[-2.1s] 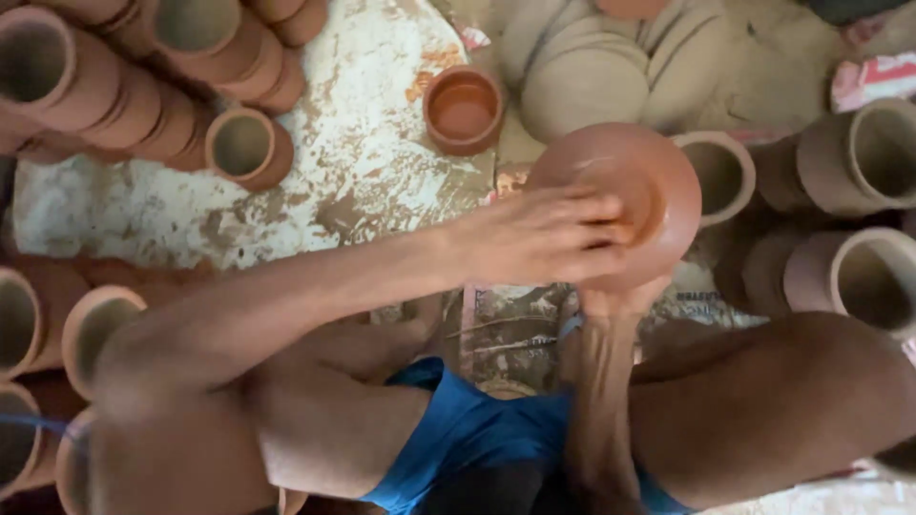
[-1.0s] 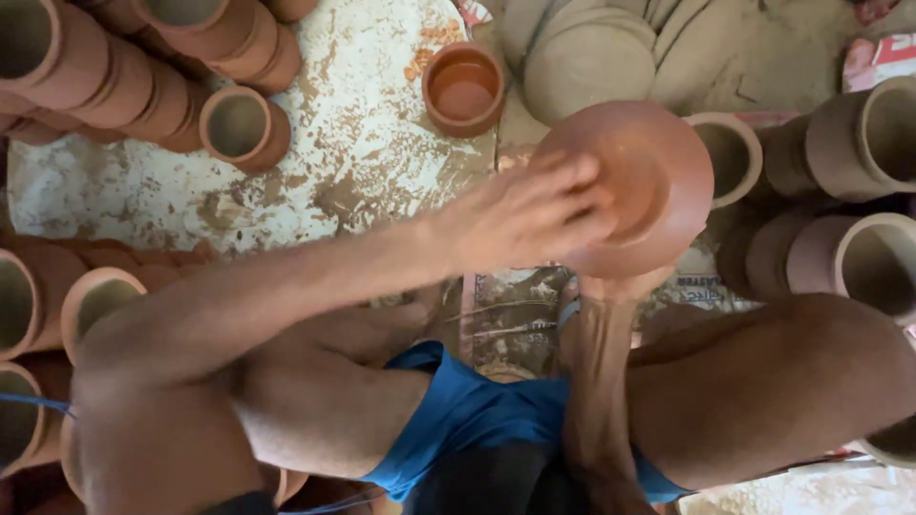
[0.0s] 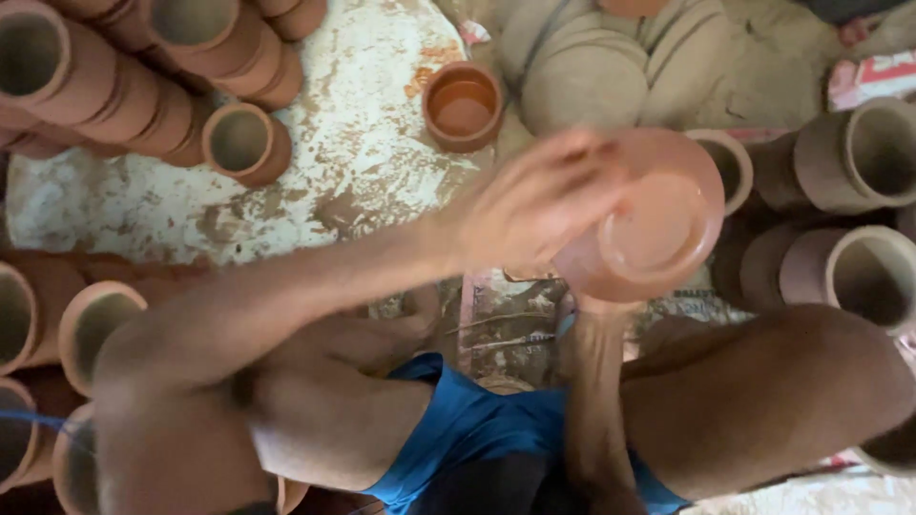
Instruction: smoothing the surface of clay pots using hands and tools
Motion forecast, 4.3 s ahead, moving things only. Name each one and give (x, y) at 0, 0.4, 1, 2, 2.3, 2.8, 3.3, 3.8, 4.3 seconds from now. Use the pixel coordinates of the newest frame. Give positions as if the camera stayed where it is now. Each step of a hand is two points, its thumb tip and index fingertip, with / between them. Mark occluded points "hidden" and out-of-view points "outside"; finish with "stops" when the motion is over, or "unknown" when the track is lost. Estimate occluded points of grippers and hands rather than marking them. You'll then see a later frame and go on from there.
wet terracotta clay pot: (637, 215) (640, 207) (606, 208) (551, 230) (545, 250) (541, 253) (529, 243) stops
small orange-stained wiping cloth: (598, 175) (604, 164) (559, 273) (576, 269) (580, 211) (574, 232) (558, 205) (556, 206) (562, 282)
left hand: (603, 210)/(618, 200) (609, 184)/(622, 163) (532, 295)/(560, 295) (543, 288)/(569, 290) (576, 229)/(577, 223) (565, 244)/(574, 237) (562, 226)/(568, 213) (559, 219)/(560, 209) (539, 298)/(556, 296)
right hand: (651, 328)/(624, 290) (672, 236)/(637, 198) (685, 238)/(647, 196) (650, 240)/(556, 220) (648, 251)/(553, 240) (654, 246)/(551, 232) (641, 252)/(545, 229) (623, 252)/(553, 249) (632, 244)/(542, 234)

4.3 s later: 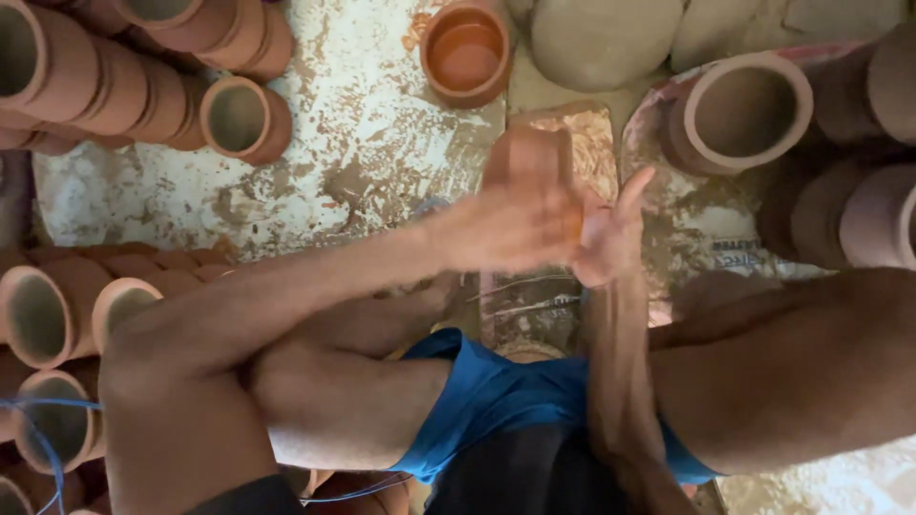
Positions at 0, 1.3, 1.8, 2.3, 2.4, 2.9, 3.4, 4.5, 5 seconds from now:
wet terracotta clay pot: (532, 183) (522, 195) (527, 193) (520, 198) (521, 193) (519, 200) (519, 195) (521, 193) (528, 195)
small orange-stained wiping cloth: (570, 225) (553, 128) (544, 158) (542, 130) (551, 134) (545, 154) (541, 157) (549, 152) (553, 243)
left hand: (546, 245)/(564, 241) (559, 149)/(558, 140) (545, 192)/(564, 184) (549, 138)/(552, 123) (538, 153)/(552, 129) (543, 168)/(546, 146) (540, 183)/(555, 171) (540, 164)/(558, 159) (530, 241)/(553, 232)
right hand: (651, 170)/(547, 173) (630, 182)/(531, 177) (651, 183)/(534, 176) (626, 203)/(539, 187) (634, 197)/(537, 187) (628, 185)/(527, 178) (628, 180)/(531, 175) (629, 187)/(537, 175) (641, 174)/(543, 160)

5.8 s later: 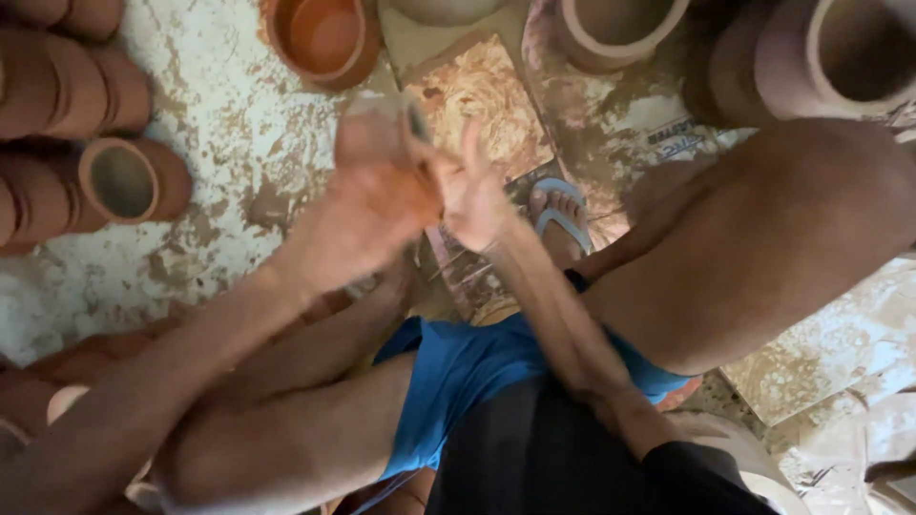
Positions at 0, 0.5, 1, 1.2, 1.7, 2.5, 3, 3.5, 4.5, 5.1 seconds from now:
wet terracotta clay pot: (384, 160) (393, 189) (399, 173) (405, 171) (397, 169) (405, 150) (404, 161) (427, 147) (488, 146) (494, 148)
small orange-stained wiping cloth: (412, 196) (397, 121) (392, 102) (419, 113) (392, 88) (416, 212) (401, 83) (398, 166) (361, 134) (524, 95)
left hand: (405, 215)/(425, 202) (390, 133)/(396, 118) (405, 114)/(405, 104) (414, 134)/(420, 117) (396, 99)/(403, 84) (427, 247)/(434, 217) (399, 105)/(404, 79) (391, 191)/(407, 180) (366, 112)/(371, 99) (513, 119)/(525, 104)
right hand: (486, 124)/(393, 142) (505, 130)/(396, 157) (487, 140)/(413, 148) (507, 123)/(407, 140) (497, 131)/(407, 142) (522, 100)/(402, 115) (508, 112)/(408, 120) (512, 92)/(422, 114) (487, 130)/(504, 117) (528, 184)/(520, 161)

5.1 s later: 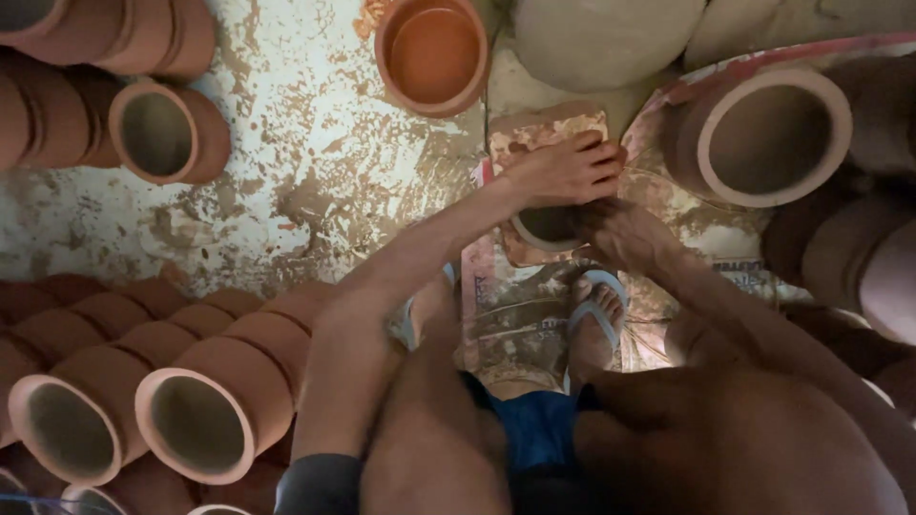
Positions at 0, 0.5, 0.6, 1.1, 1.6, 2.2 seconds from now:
wet terracotta clay pot: (555, 200) (538, 193) (535, 191) (537, 180) (541, 178) (552, 177)
small orange-stained wiping cloth: (610, 160) (488, 197) (483, 203) (467, 153) (487, 147) (505, 166)
left hand: (588, 181)/(607, 171) (493, 209)/(498, 193) (490, 221)/(493, 209) (477, 148)/(481, 139) (503, 150)/(507, 136) (509, 186)/(520, 169)
right hand: (581, 251)/(579, 222) (533, 253)/(543, 240) (514, 248)/(529, 239) (541, 238)/(541, 189) (505, 235)/(518, 200) (549, 246)/(574, 238)

